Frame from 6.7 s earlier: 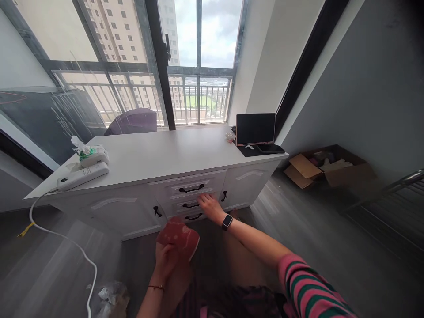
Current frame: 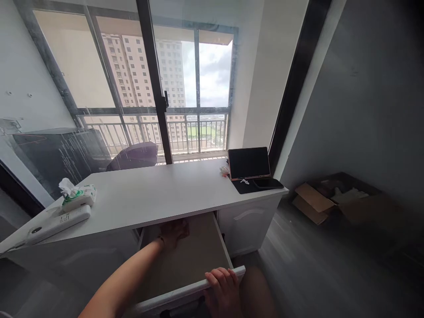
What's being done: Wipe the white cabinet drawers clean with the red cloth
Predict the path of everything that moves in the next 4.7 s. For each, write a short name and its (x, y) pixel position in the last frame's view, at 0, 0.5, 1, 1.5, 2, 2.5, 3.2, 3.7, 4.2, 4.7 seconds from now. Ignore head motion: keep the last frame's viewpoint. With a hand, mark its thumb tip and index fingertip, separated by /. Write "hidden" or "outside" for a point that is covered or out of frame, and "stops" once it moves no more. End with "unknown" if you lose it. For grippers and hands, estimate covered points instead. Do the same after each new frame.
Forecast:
red cloth: hidden hidden (167, 262) (159, 282) (141, 302) outside (202, 294) (221, 292) outside (147, 314)
white drawer with black handle: (184, 296) (181, 297) (179, 308) (179, 314) (182, 314) (182, 312) (176, 317) (180, 315) (180, 313) (183, 309)
right hand: (209, 289)/(206, 276) (208, 287)/(206, 275) (208, 290)/(206, 278) (208, 293)/(206, 278) (209, 291)/(207, 279) (230, 287)/(224, 270) (239, 280)/(226, 269) (238, 277)/(226, 270) stops

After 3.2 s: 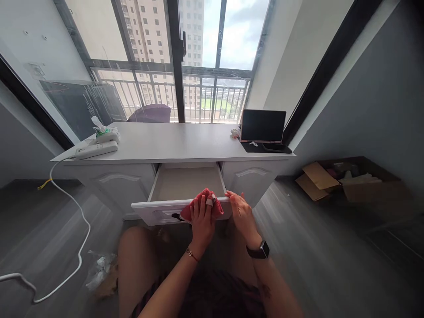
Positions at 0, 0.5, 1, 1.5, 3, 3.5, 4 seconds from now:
red cloth: (202, 207) (216, 215) (165, 222) (163, 212) (135, 265) (150, 258) (148, 260)
white drawer with black handle: (184, 211) (186, 211) (186, 210) (188, 210) (187, 209) (189, 182) (189, 175)
left hand: (211, 213)/(209, 198) (224, 227)/(233, 220) (167, 233)/(185, 230) (161, 223)/(176, 219) (132, 265)/(136, 255) (122, 244)/(129, 238) (131, 247)/(140, 242)
right hand: (232, 197)/(223, 194) (232, 196)/(223, 195) (231, 197)/(224, 195) (232, 197)/(225, 194) (188, 219)/(184, 216) (188, 187)/(186, 187) (189, 178)/(187, 177)

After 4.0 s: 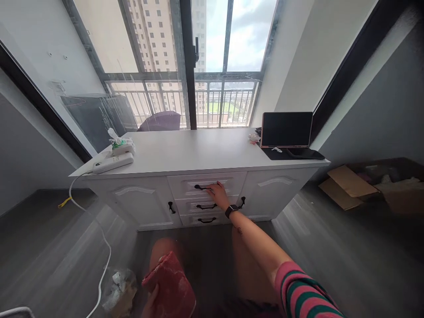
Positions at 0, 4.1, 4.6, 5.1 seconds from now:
red cloth: (170, 287) (201, 281) (214, 304) (223, 267)
left hand: (151, 271)/(160, 264) (193, 265)/(197, 258) (208, 283)/(217, 280) (219, 255)/(220, 245)
right hand: (208, 189)/(205, 188) (274, 296)/(268, 287) outside (228, 265)/(222, 251)

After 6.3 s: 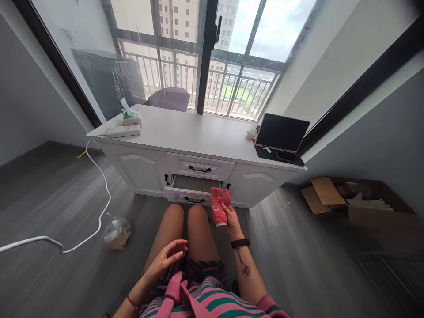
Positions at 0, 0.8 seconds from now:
red cloth: (220, 206) (230, 224)
right hand: (222, 203)/(221, 202) (230, 222)/(230, 216)

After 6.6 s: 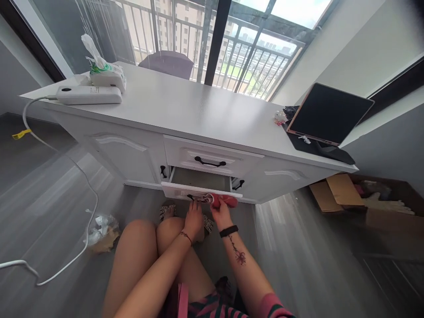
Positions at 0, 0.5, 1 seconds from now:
red cloth: (220, 201) (234, 196) (243, 246)
white drawer with black handle: (199, 194) (200, 190) (203, 177)
left hand: (199, 214)/(201, 202) (199, 210)/(202, 197) (206, 193)/(203, 181)
right hand: (220, 199)/(223, 197) (232, 194)/(236, 193) (241, 245)/(244, 243)

